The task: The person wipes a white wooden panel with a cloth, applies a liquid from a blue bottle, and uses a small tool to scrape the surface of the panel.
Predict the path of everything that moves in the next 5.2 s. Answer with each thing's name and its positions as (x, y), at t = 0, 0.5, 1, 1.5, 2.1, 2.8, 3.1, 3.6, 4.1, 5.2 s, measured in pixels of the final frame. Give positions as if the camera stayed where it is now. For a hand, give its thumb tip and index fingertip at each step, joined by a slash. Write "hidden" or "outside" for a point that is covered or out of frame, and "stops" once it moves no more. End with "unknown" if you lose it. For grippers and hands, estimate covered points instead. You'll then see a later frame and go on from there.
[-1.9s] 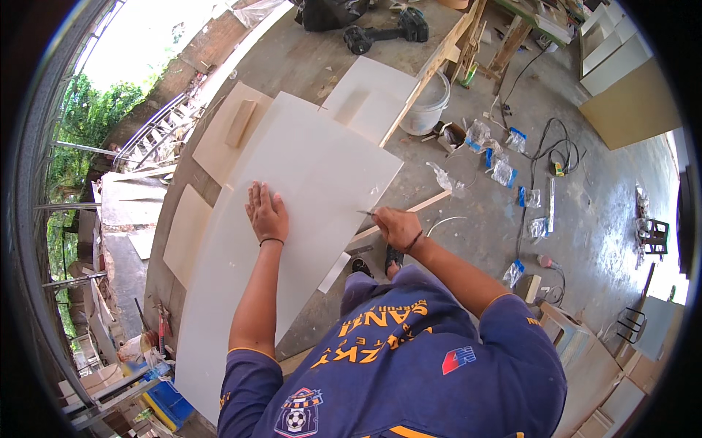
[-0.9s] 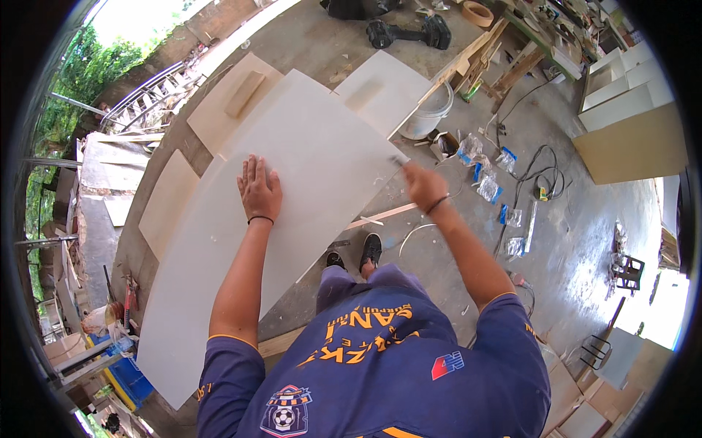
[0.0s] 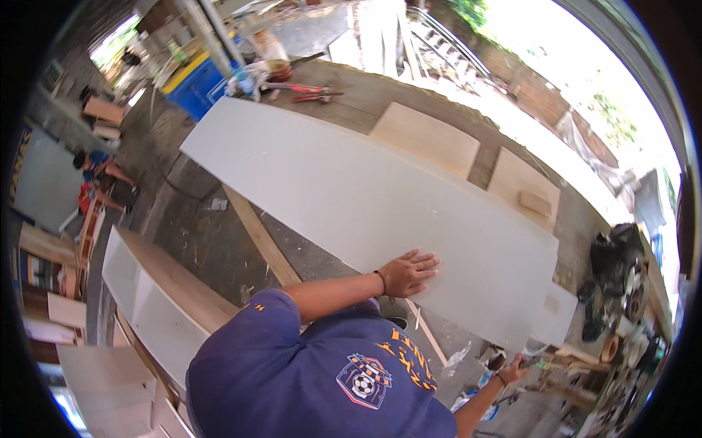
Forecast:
clear plastic bottle with blue cap: (244, 81) (244, 81) (244, 81) (244, 81) (244, 81) (244, 81) (244, 81) (244, 81) (248, 78) (173, 141)
white cloth rag: (257, 74) (257, 74) (257, 74) (257, 74) (257, 74) (257, 74) (257, 74) (257, 74) (247, 83) (164, 153)
small metal scraper blade: (526, 359) (525, 360) (532, 360) (569, 305) hidden hidden hidden hidden hidden hidden
left hand: (423, 285)/(434, 270) (314, 212)/(304, 197) (284, 211)/(262, 210) (311, 232)/(314, 229) (357, 265)/(356, 266) (271, 274)/(286, 281) (230, 288)/(246, 290) (206, 181)/(217, 184) (248, 83)/(239, 72) (160, 147)/(175, 135)
right hand: (520, 352)/(523, 355) (529, 357)/(522, 355) (533, 352)/(530, 358) (563, 306)/(563, 305) (573, 263)/(577, 264) (360, 216)/(360, 210) (274, 168)/(276, 164) (269, 70)/(270, 66) (258, 70)/(261, 70) (151, 138)/(162, 130)

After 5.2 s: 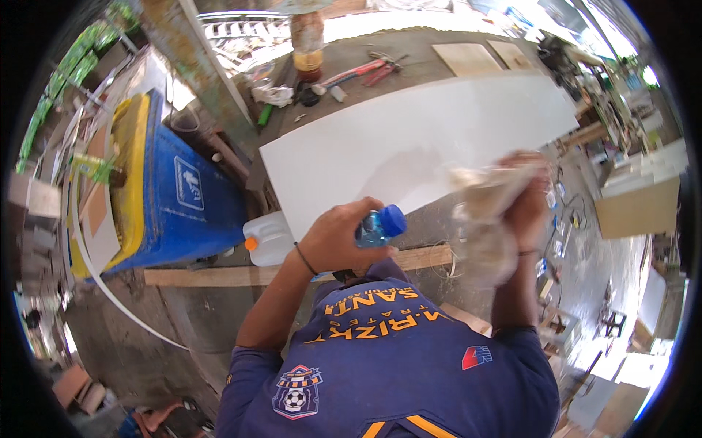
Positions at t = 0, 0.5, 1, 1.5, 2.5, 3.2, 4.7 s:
clear plastic bottle with blue cap: (376, 228) (400, 269) (374, 276) (346, 276) (333, 271) (263, 271) (259, 265)
white cloth rag: (483, 208) (417, 254) (394, 286) (371, 275) (357, 274) (363, 216) (356, 236)
left hand: (391, 252)/(381, 211) (409, 284)/(396, 260) (374, 292)/(368, 265) (347, 292)/(344, 263) (330, 285)/(332, 258) (281, 273)/(266, 251) (272, 267)/(254, 245)
right hand: (540, 171)/(518, 157) (416, 266)/(415, 248) (416, 268)/(407, 264) (394, 266)/(386, 263) (385, 263)/(377, 260) (356, 241)/(353, 227) (361, 247)/(356, 245)

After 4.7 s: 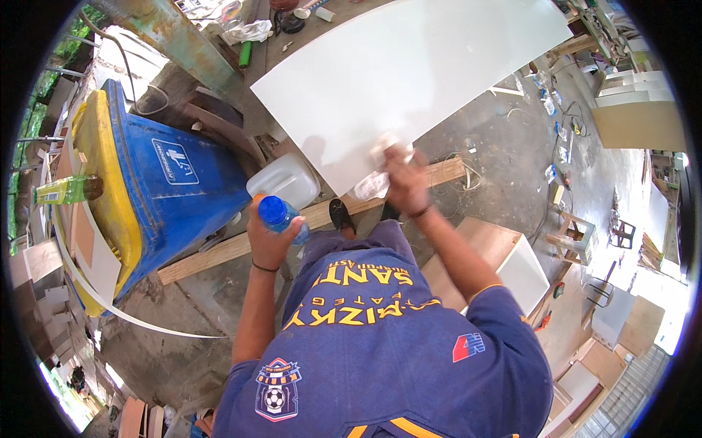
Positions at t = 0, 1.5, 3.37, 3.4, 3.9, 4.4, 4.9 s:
clear plastic bottle with blue cap: (285, 220) (284, 220) (352, 108) (346, 112) (345, 110) (358, 88) (369, 76)
white cloth rag: (384, 159) (383, 153) (499, 69) (491, 73) (485, 83) (454, 111) (457, 103)
left hand: (301, 218)/(272, 200) (300, 216)/(270, 198) (360, 100)/(327, 93) (355, 102)/(325, 97) (354, 97)/(332, 94) (371, 82)/(351, 75) (386, 74)/(361, 61)
right hand: (392, 169)/(385, 169) (385, 169)/(382, 162) (490, 83)/(495, 67) (485, 85)/(490, 69) (474, 97)/(474, 80) (448, 137)/(438, 122) (454, 129)/(449, 112)

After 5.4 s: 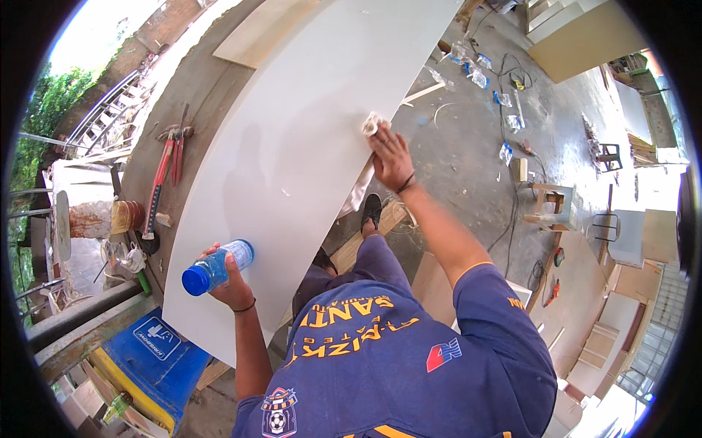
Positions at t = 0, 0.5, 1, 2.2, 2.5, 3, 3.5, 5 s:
clear plastic bottle with blue cap: (219, 266) (267, 195) (258, 189) (269, 94) (269, 98) (274, 80) (274, 72) (280, 67)
white cloth rag: (372, 131) (381, 126) (382, 124) (445, 28) (432, 46) (439, 32) (443, 33) (449, 26)
left hand: (229, 256)/(206, 251) (278, 181)/(255, 181) (289, 168)/(272, 173) (300, 80)/(280, 86) (300, 83)/(277, 90) (301, 65)/(280, 79) (298, 57)/(277, 78) (306, 52)/(287, 71)
right hand: (380, 155)/(369, 135) (373, 162)/(359, 139) (379, 163)/(363, 139) (446, 41)/(443, 27) (439, 64)/(431, 47) (439, 50)/(431, 38) (443, 47)/(433, 35) (452, 30)/(444, 22)

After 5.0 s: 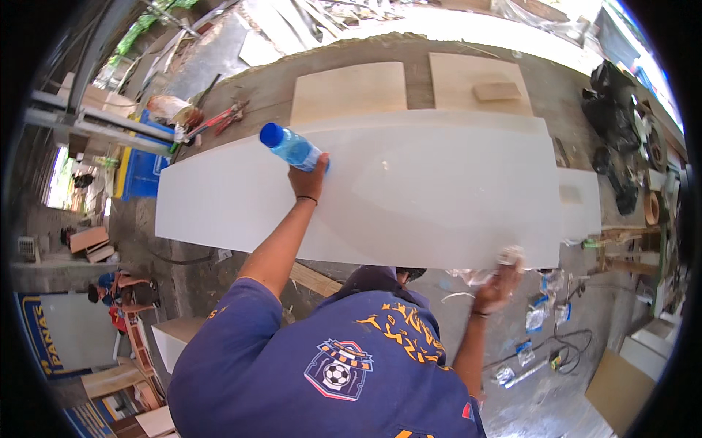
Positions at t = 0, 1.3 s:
clear plastic bottle with blue cap: (293, 148) (277, 148)
white cloth rag: (502, 263) (548, 252)
left hand: (324, 153)/(305, 152) (309, 151)/(293, 148)
right hand: (501, 270)/(503, 254) (533, 269)/(536, 257)

